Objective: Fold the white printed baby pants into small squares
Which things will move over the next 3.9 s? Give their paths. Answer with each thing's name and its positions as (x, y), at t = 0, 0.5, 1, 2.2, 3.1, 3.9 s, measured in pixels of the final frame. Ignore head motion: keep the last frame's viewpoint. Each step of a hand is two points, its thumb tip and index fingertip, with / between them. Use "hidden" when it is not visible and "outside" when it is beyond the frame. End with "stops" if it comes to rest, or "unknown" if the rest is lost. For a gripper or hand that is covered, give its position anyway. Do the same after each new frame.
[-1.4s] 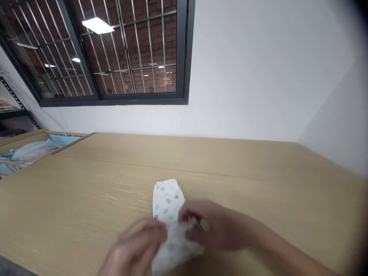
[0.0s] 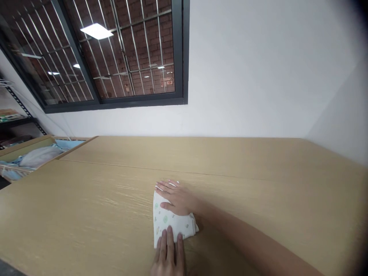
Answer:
white printed baby pants: (171, 218) (170, 213) (168, 200) (169, 192) (169, 188) (179, 191)
left hand: (182, 257)/(179, 236) (153, 242)/(165, 234) (158, 215)/(159, 209) (176, 208)/(170, 187) (158, 193)/(163, 185) (171, 201)/(173, 195)
right hand: (161, 206)/(154, 190) (171, 216)/(167, 197) (181, 203)/(178, 202) (172, 200)/(167, 185) (180, 191)/(172, 185) (180, 174)/(177, 164)

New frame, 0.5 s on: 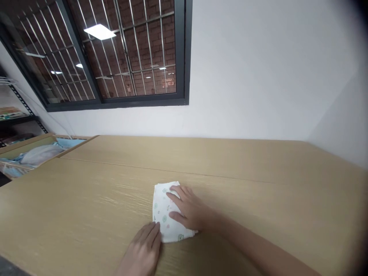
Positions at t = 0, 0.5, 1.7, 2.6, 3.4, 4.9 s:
white printed baby pants: (169, 213) (168, 200) (169, 192) (169, 188) (179, 191) (180, 192)
left hand: (152, 242)/(164, 234) (158, 215)/(158, 209) (175, 208)/(170, 187) (158, 193)/(162, 185) (171, 201)/(173, 195) (171, 195)/(169, 200)
right hand: (171, 216)/(166, 197) (181, 203)/(178, 202) (172, 200)/(167, 185) (180, 191)/(171, 186) (180, 175)/(177, 165) (185, 181)/(183, 181)

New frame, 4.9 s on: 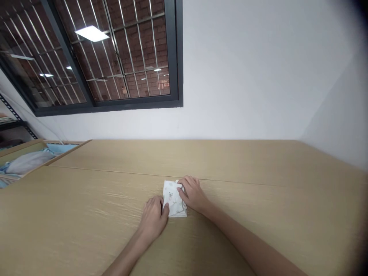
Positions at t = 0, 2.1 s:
white printed baby pants: (175, 199) (162, 244)
left hand: (166, 203)/(164, 208) (109, 205)/(108, 207)

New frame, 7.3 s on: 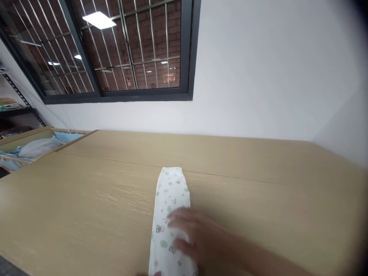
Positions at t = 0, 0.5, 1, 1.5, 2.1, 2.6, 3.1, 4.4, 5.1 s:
white printed baby pants: (170, 222) (173, 222) (176, 222) (179, 212) (174, 212) (173, 213) (174, 204) (172, 187) (173, 191)

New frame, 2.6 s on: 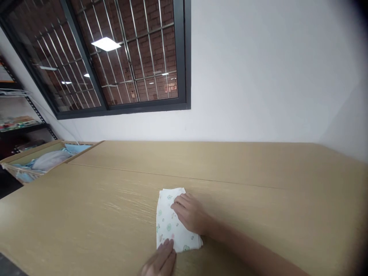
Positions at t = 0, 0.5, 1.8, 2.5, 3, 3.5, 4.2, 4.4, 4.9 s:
white printed baby pants: (174, 221) (175, 212) (173, 194) (175, 199) (178, 197) (172, 191) (171, 197) (172, 196) (171, 202)
left hand: (165, 258)/(175, 250) (160, 229)/(164, 231) (177, 211)/(178, 190) (180, 213)/(168, 188) (180, 212)/(167, 186) (165, 189)/(164, 189) (180, 219)/(184, 208) (188, 236)/(193, 222) (190, 235)/(187, 213)
right hand: (176, 209)/(172, 211) (193, 233)/(186, 233) (169, 208)/(166, 189) (175, 208)/(173, 191) (187, 207)/(176, 187) (181, 181)/(180, 182) (178, 191)/(171, 182) (170, 215)/(158, 206) (177, 200)/(168, 188)

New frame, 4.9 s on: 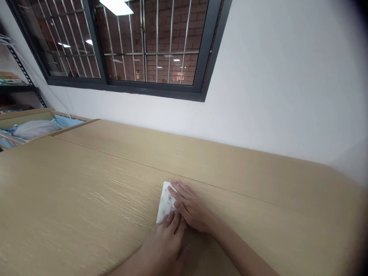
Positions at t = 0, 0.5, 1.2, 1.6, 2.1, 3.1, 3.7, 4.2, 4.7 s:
white printed baby pants: (170, 204) (173, 205) (174, 205) (175, 206) (176, 206) outside hidden hidden outside
left hand: (187, 247)/(186, 220) (161, 199)/(158, 205) (165, 201)/(161, 205) (167, 202)/(163, 207) (168, 203)/(164, 207) unknown
right hand: (177, 203)/(168, 188) (184, 195)/(181, 178) (182, 196)/(179, 184) (182, 196)/(178, 186) (183, 197)/(180, 192) outside unknown

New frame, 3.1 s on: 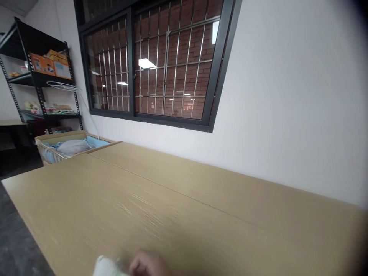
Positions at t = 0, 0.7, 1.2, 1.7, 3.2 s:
white printed baby pants: (109, 268) hidden hidden (165, 271) (177, 239)

